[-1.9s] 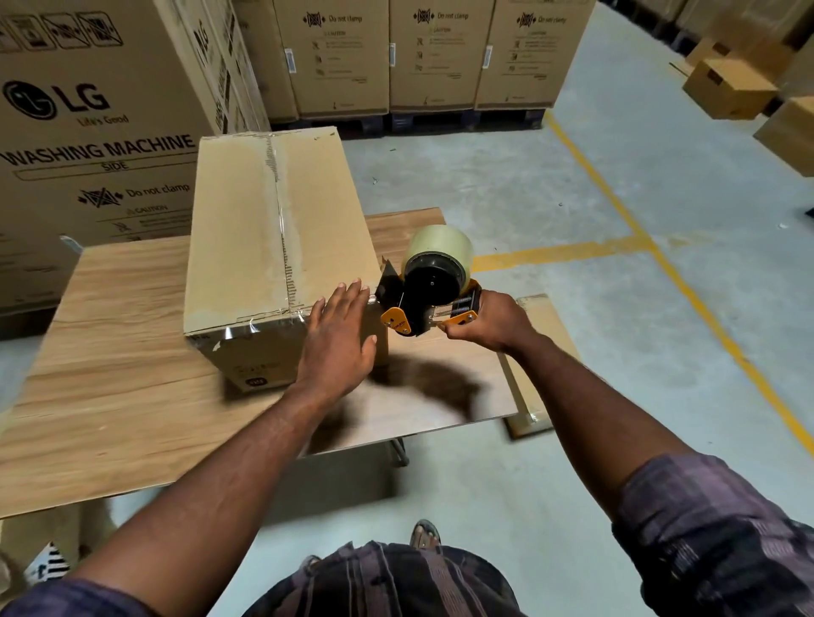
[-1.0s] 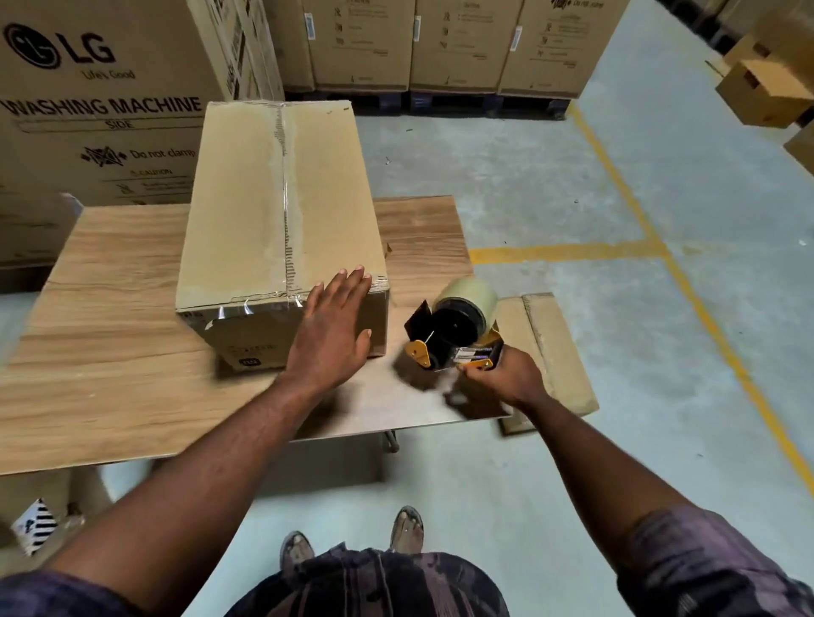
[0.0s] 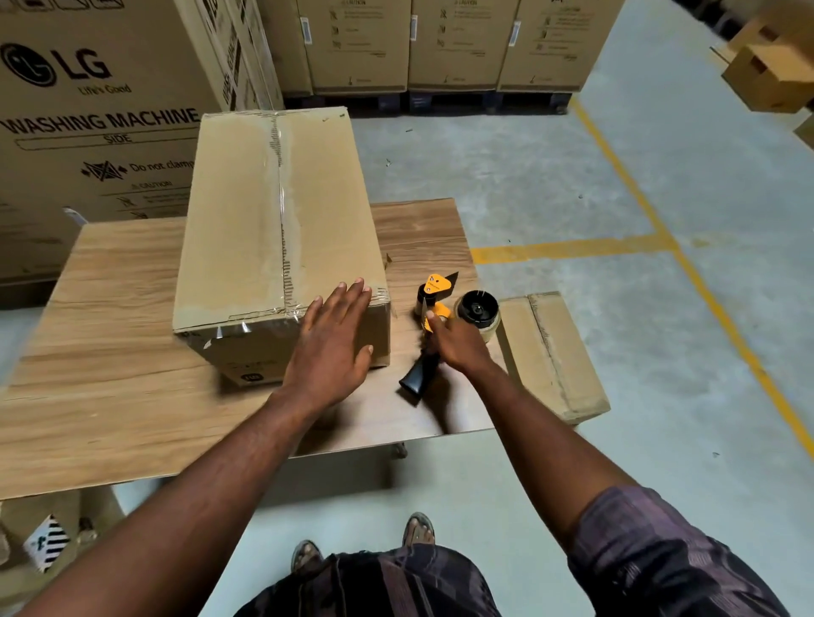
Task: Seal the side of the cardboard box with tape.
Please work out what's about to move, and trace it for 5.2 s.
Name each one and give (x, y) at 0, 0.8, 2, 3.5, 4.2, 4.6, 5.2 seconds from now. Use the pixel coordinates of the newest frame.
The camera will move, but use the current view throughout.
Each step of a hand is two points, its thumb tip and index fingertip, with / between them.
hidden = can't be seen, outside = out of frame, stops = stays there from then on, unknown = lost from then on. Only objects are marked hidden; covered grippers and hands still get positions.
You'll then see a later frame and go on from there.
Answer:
left hand: (368, 346)/(362, 285) (368, 344)/(364, 285) (334, 307)/(331, 295) (243, 345)/(243, 311) (205, 336)/(188, 309) (191, 348)/(171, 337) (202, 366)/(163, 329)
right hand: (428, 309)/(429, 335) (372, 316)/(388, 289) (376, 309)/(353, 291) (299, 329)/(296, 308) (233, 321)/(240, 310) (174, 340)/(184, 331) (199, 336)/(196, 328)

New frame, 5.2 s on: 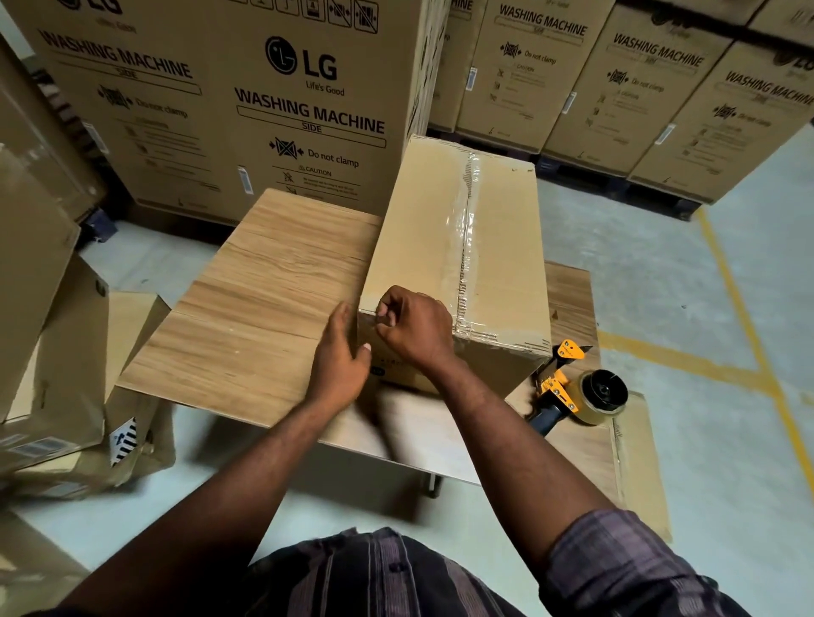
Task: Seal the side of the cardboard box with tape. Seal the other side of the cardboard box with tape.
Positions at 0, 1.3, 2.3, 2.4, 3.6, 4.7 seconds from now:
large taped cardboard box: (460, 261) (460, 262) (414, 264) (405, 262) (386, 240) (394, 231)
left hand: (364, 349)/(344, 305) (424, 351)/(420, 291) (442, 382)/(416, 324) (455, 387)/(423, 328) (288, 285)/(275, 223) (322, 263)/(320, 232)
right hand: (382, 325)/(384, 316) (475, 344)/(511, 315) (444, 332)/(488, 309) (449, 331)/(489, 302) (438, 300)/(482, 278) (344, 285)/(389, 272)

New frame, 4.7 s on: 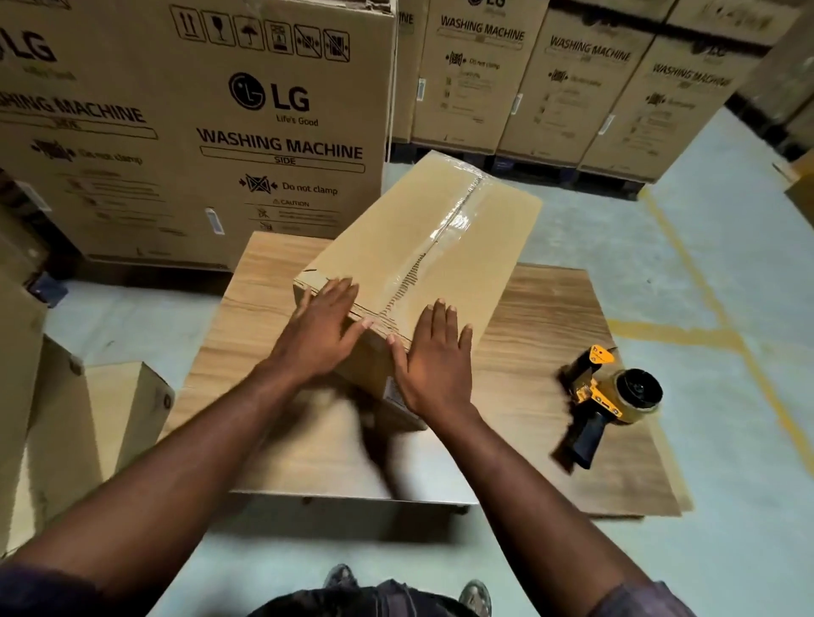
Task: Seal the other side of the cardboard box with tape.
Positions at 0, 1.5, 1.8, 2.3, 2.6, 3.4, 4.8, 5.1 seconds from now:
large taped cardboard box: (417, 267) (453, 293) stops
orange and black tape dispenser: (607, 397) (609, 395) (596, 410) (620, 402) (674, 351) (574, 297) (444, 321) (443, 324)
left hand: (366, 319)/(351, 284) (602, 472)/(597, 448) (632, 501)/(637, 489) (575, 404)/(594, 421) (652, 345)/(664, 352) (524, 365)/(538, 366) (353, 349)/(349, 374) (354, 344)/(349, 358)
right hand: (393, 338)/(429, 314) (595, 420)/(587, 434) (614, 412)/(595, 436) (644, 407)/(627, 430) (710, 384)/(693, 404) (621, 358)/(620, 350) (471, 355)/(474, 327) (467, 362)/(473, 346)

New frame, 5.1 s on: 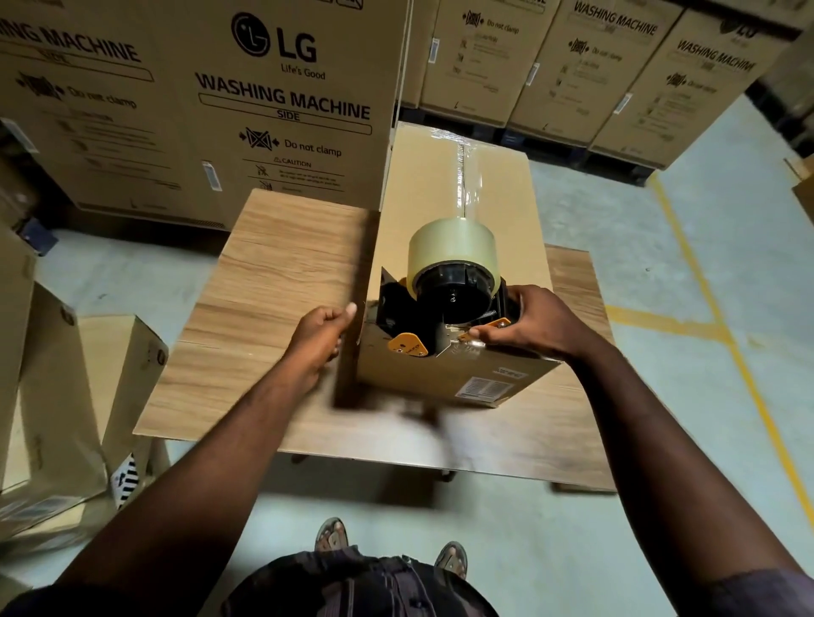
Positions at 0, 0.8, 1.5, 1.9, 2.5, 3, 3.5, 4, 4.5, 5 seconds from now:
orange and black tape dispenser: (445, 293) (519, 313) (592, 326) (591, 329) (599, 367) (567, 406) (605, 388) (594, 380) stops
left hand: (354, 307)/(349, 320) (376, 321)/(409, 300) (472, 368)/(463, 312) (534, 382)/(531, 328) (553, 384)/(540, 334) (543, 382)/(534, 334) (545, 379)/(536, 334) (528, 379)/(535, 333) (521, 386)/(529, 337) (536, 349)/(526, 338)
right hand: (468, 330)/(475, 315) (542, 354)/(549, 338) (606, 369)/(616, 361) (597, 376)/(601, 368) (616, 410)/(620, 405) (598, 436)/(607, 433) (597, 385)/(581, 412) (575, 368)/(568, 380) (534, 372)/(536, 352) (569, 345)/(568, 321)

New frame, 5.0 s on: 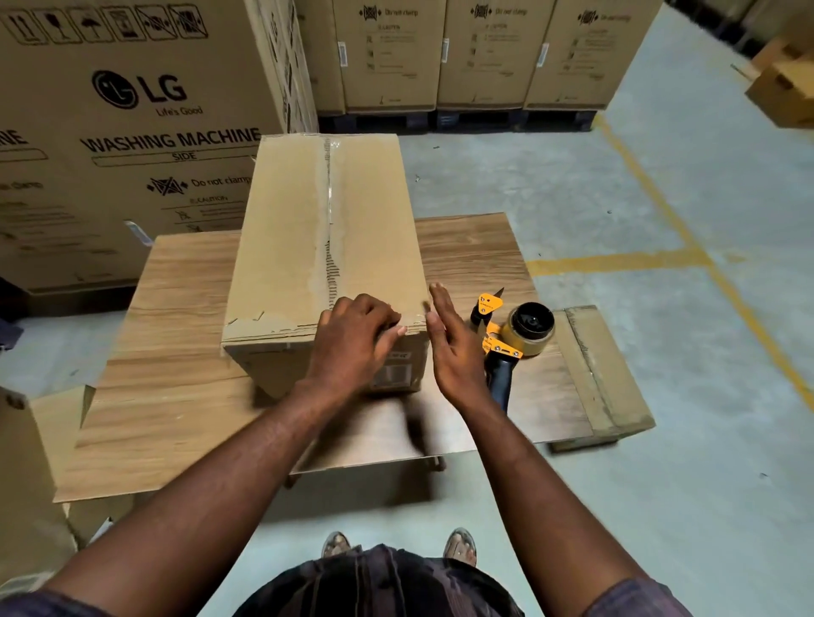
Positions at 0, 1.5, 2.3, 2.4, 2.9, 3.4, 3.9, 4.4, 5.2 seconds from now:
left hand: (399, 327)/(393, 317) (304, 347)/(301, 331) (246, 353)/(215, 324) (247, 350)/(215, 336) (249, 380)/(204, 346) (241, 374)/(205, 328) (270, 373)/(257, 313) (271, 376)/(273, 324) (274, 304)/(239, 264)
right hand: (428, 315)/(430, 290) (325, 340)/(332, 324) (284, 344)/(288, 327) (253, 340)/(264, 326) (239, 351)/(256, 324) (261, 345)/(255, 328) (369, 346)/(398, 309) (397, 345)/(431, 311) (367, 276)/(415, 251)

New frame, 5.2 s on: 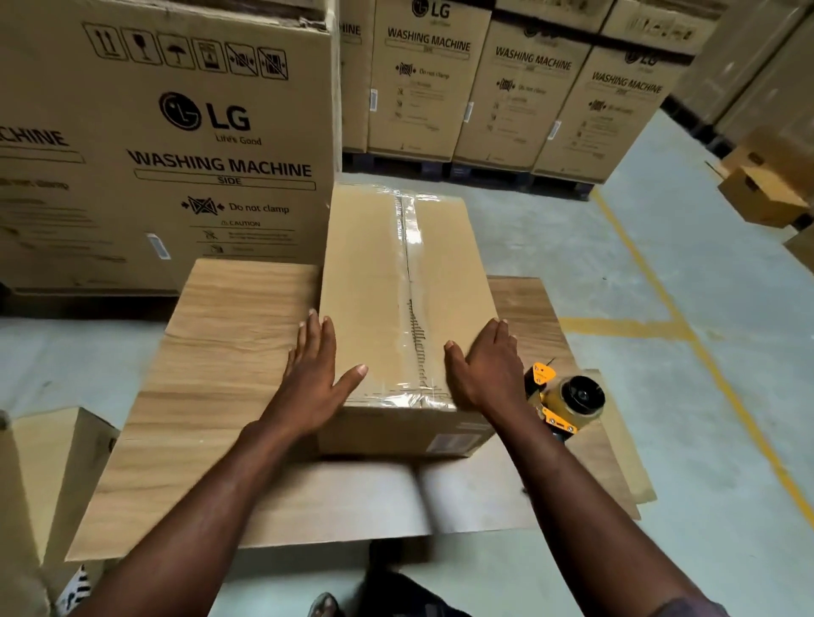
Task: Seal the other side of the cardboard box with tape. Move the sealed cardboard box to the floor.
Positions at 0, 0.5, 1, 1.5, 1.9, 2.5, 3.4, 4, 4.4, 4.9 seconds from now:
large taped cardboard box: (410, 315) (406, 306) (405, 300) (425, 302) (463, 352) (616, 563) outside outside outside outside
left hand: (362, 363)/(326, 315) (362, 273)/(327, 251) (364, 263)/(328, 236) (383, 251)/(343, 218) (417, 294)/(397, 262) (582, 540)/(542, 469) outside outside outside outside/(791, 356)
right hand: (452, 341)/(496, 320) (455, 259)/(474, 268) (456, 256)/(468, 256) (480, 244)/(491, 248) (538, 274)/(537, 277) (727, 467)/(701, 437) outside outside outside outside

